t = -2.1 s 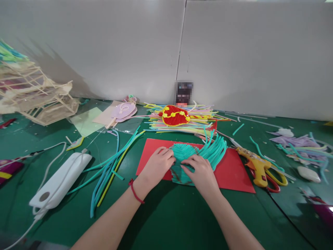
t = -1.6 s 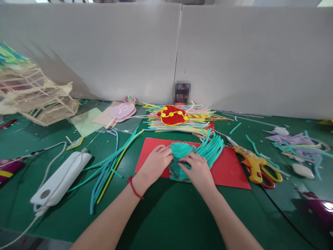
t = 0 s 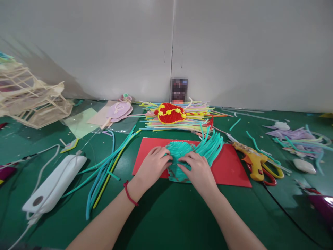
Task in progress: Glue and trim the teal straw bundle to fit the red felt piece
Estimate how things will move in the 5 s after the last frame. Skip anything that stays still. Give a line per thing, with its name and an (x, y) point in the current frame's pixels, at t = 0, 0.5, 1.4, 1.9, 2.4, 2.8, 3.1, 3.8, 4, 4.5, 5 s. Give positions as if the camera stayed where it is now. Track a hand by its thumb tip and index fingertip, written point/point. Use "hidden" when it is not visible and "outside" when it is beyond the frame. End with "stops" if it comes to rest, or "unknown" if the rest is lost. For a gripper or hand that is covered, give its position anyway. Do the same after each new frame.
left hand: (170, 162)/(172, 161) (170, 161)/(171, 162) (170, 160)/(171, 162) (170, 160)/(171, 161) (170, 161)/(170, 162) (169, 161)/(170, 161) (162, 160)/(163, 158) (162, 158)/(163, 160) (163, 158)/(162, 160) (157, 149)/(158, 150) (161, 148)/(161, 152)
right hand: (179, 162)/(178, 162) (179, 162)/(178, 162) (179, 163)/(178, 162) (179, 163)/(178, 162) (179, 163)/(178, 163) (179, 162)/(178, 163) (179, 162)/(178, 162) (179, 163)/(178, 162) (179, 162)/(178, 162) (216, 145)/(215, 143) (214, 147)/(214, 143)

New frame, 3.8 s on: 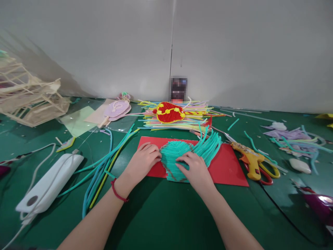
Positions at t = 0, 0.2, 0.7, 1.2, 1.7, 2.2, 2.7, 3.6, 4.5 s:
teal pipe-cleaner bundle: (184, 157) (184, 157) (185, 159) (187, 158) (188, 157) (186, 154) (198, 142) (207, 139) (208, 138)
left hand: (160, 157)/(161, 159) (161, 157)/(160, 159) (155, 148)/(156, 149) (159, 147)/(159, 151) (172, 151)/(167, 142) (165, 143)/(162, 133) (174, 147)/(175, 141) (188, 134)/(187, 131) (182, 133)/(179, 120)
right hand: (177, 162)/(176, 162) (177, 161)/(176, 162) (214, 145)/(213, 143) (212, 147)/(212, 142) (216, 146)/(215, 150) (203, 163)/(197, 166) (217, 148)/(214, 136) (223, 142)/(223, 133) (222, 142)/(224, 133)

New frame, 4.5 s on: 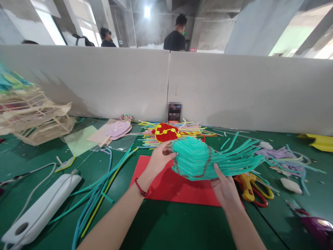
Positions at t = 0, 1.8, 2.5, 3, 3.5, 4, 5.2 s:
teal pipe-cleaner bundle: (202, 158) (206, 158) (197, 159) (181, 146) (176, 142) (177, 143) (180, 151)
yellow hot glue gun: (247, 183) (247, 183) (247, 183) (247, 183) (245, 176) (248, 161) (249, 163)
red and yellow scissors: (259, 191) (259, 191) (259, 191) (259, 191) (259, 191) (259, 191) (252, 180)
right hand: (214, 163)/(216, 153) (219, 162)/(218, 152) (212, 163)/(212, 155) (241, 171)/(238, 171) (241, 184)/(243, 191) (247, 165)/(250, 171) (248, 184)/(248, 180)

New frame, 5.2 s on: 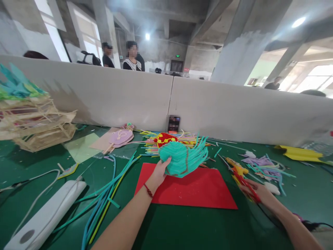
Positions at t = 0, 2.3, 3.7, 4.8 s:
teal pipe-cleaner bundle: (182, 158) (181, 140) (185, 142) (184, 143)
red and yellow scissors: (242, 183) (199, 167) stops
left hand: (172, 157)/(171, 154) (169, 138)/(165, 135) (173, 142)/(168, 137) (174, 141)/(170, 138)
right hand: (239, 187)/(240, 183) (190, 178)/(185, 187) (192, 175)/(187, 188) (190, 175)/(190, 190)

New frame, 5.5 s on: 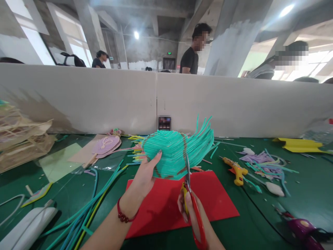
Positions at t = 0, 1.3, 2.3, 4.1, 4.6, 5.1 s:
teal pipe-cleaner bundle: (176, 153) (177, 154) (176, 154) (178, 160) (177, 160) (179, 163)
red and yellow scissors: (189, 191) (191, 192) (188, 193) (194, 193) (196, 192) (197, 194)
left hand: (162, 152)/(157, 144) (166, 154)/(161, 146) (163, 151)/(162, 146) (173, 158)/(170, 151) (170, 158)/(168, 150) (179, 162)/(174, 156)
right hand: (185, 189)/(179, 202) (185, 189)/(180, 201) (186, 194)/(175, 200) (190, 187)/(185, 202) (184, 190)/(182, 200) (187, 187)/(186, 202)

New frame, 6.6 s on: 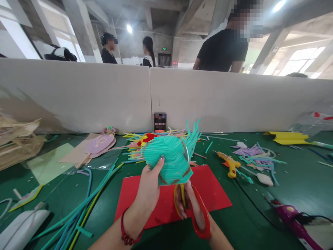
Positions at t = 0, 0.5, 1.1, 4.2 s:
teal pipe-cleaner bundle: (170, 158) (172, 159) (174, 165) (175, 165)
left hand: (165, 156)/(163, 152) (166, 158)/(164, 152) (168, 164)/(165, 157) (171, 158)/(168, 154)

